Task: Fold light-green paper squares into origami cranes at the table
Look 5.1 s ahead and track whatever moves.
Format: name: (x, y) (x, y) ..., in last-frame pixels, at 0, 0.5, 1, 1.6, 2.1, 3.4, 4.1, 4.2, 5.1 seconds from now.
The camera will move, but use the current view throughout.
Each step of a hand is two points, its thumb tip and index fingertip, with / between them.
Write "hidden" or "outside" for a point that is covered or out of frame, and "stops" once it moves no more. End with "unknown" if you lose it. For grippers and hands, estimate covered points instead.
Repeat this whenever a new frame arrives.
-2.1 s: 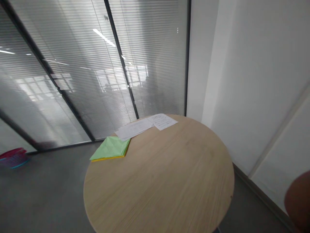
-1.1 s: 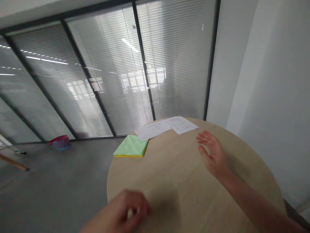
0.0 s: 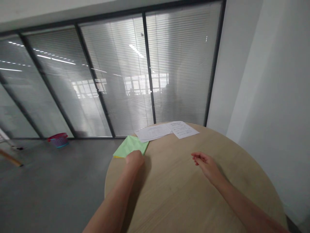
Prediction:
light-green paper square: (131, 146) (133, 146) (134, 143) (180, 166) (187, 172) (186, 175) (187, 175) (187, 175) (183, 174)
left hand: (140, 156)/(138, 156) (138, 154)/(138, 154) (139, 146)/(137, 149) (206, 188)/(201, 182) (137, 149)/(136, 146) (136, 143)/(133, 141) (160, 148)/(155, 152) (165, 155)/(159, 158) (165, 156)/(164, 155)
right hand: (195, 157)/(192, 155) (196, 158)/(192, 156) (195, 158)/(191, 157) (194, 158)/(192, 151) (197, 162)/(195, 153) (193, 166)/(191, 158) (197, 162)/(196, 154) (197, 163)/(196, 155) (193, 162)/(193, 153)

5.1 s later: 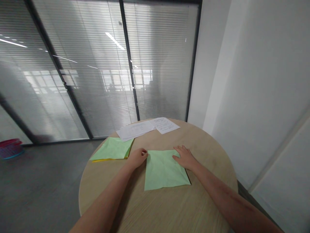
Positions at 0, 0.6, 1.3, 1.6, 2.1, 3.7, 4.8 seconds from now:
light-green paper square: (165, 169) (166, 169) (165, 166) (164, 156) (165, 152) (162, 167) (162, 163)
left hand: (147, 154)/(147, 153) (148, 154)/(148, 153) (154, 155)/(152, 156) (150, 148)/(150, 149) (153, 150)/(153, 150) (159, 165)/(160, 161) (154, 158)/(156, 156)
right hand: (174, 156)/(174, 148) (176, 155)/(176, 148) (176, 152)/(177, 143) (177, 146)/(176, 140) (175, 150)/(172, 148) (171, 160)/(167, 154) (173, 158)/(173, 153)

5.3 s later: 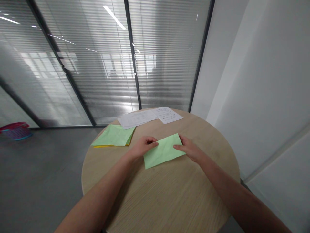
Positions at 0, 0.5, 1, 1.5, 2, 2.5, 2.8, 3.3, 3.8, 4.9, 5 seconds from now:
light-green paper square: (164, 151) (164, 151) (170, 145) (164, 140) (164, 137) (164, 148) (164, 151) (165, 153) (163, 151) stops
left hand: (159, 144)/(159, 147) (159, 143)/(160, 145) (164, 158)/(169, 138) (153, 135)/(154, 141) (150, 135)/(151, 136) (146, 137)/(150, 140) (150, 146)/(154, 141) (162, 153)/(163, 144) (154, 148)/(152, 139) (149, 145)/(151, 142) (149, 146)/(151, 142)
right hand: (174, 147)/(172, 139) (174, 145)/(171, 143) (176, 140)/(174, 138) (176, 140)/(169, 137) (177, 139)/(174, 136) (181, 143)/(178, 140) (179, 139)/(175, 139) (168, 155)/(166, 145) (172, 150)/(172, 142) (174, 148)/(173, 140) (175, 148)/(173, 140)

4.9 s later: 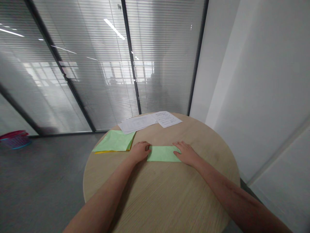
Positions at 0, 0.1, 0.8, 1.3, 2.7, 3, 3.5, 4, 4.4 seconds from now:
light-green paper square: (164, 154) (164, 154) (166, 155) (164, 159) (162, 147) (158, 158) (157, 159) (154, 161) (153, 162)
left hand: (150, 150)/(152, 147) (150, 150)/(151, 147) (153, 142)/(152, 142) (152, 139)/(151, 136) (145, 137)/(145, 136) (154, 144)/(155, 144) (156, 149)/(158, 149) (153, 148)/(154, 147) (156, 150)/(156, 150)
right hand: (175, 152)/(174, 144) (175, 152)/(173, 144) (174, 148)/(172, 144) (172, 151)/(172, 155) (173, 147)/(173, 145) (172, 150)/(170, 149) (172, 151)/(168, 147) (173, 152)/(168, 150) (175, 159)/(168, 157)

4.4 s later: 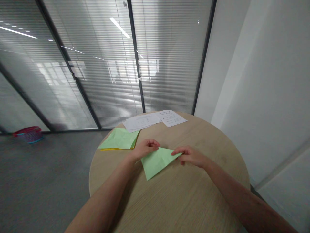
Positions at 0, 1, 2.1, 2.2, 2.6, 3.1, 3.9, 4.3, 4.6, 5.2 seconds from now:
light-green paper square: (157, 161) (169, 159) (170, 159) (170, 159) (169, 160) (159, 168) (170, 146) (171, 150) (167, 156) (163, 157)
left hand: (160, 149)/(160, 149) (166, 156)/(169, 153) (167, 160)/(167, 149) (166, 160)/(167, 149) (166, 161)/(172, 152) (162, 159)/(168, 156) (160, 145)/(160, 145) (164, 148)/(166, 143) (165, 148)/(166, 151) (164, 145)/(165, 149)
right hand: (180, 159)/(172, 157) (177, 156)/(174, 157) (190, 163)/(189, 166) (189, 162)/(189, 165) (184, 153)/(182, 155) (183, 149)/(180, 148) (181, 147)/(179, 139) (179, 150)/(176, 145) (178, 152)/(171, 146) (180, 159)/(168, 154)

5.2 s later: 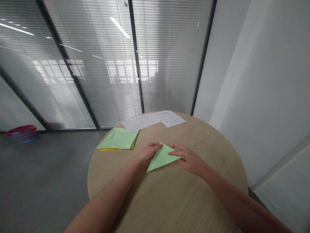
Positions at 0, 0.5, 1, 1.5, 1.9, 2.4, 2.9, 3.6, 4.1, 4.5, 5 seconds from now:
light-green paper square: (162, 157) (165, 159) (168, 163) (161, 155) (160, 154) (162, 156) (165, 155) (164, 149) (166, 146) (168, 146) (172, 147)
left hand: (164, 145)/(164, 149) (165, 149)/(165, 150) (169, 153)/(166, 156) (162, 145)/(160, 148) (160, 143)/(157, 145) (161, 143)/(159, 147) (164, 146)/(164, 150) (164, 145)/(164, 148) (165, 142)/(165, 145) (166, 145)/(161, 137) (173, 152)/(173, 143)
right hand: (180, 159)/(168, 155) (173, 155)/(172, 157) (173, 155)/(173, 157) (176, 156)/(178, 159) (180, 154)/(181, 157) (179, 148)/(178, 152) (174, 158)/(177, 163) (178, 148)/(175, 145) (172, 155)/(170, 155) (171, 154)/(171, 153) (174, 151)/(173, 148)

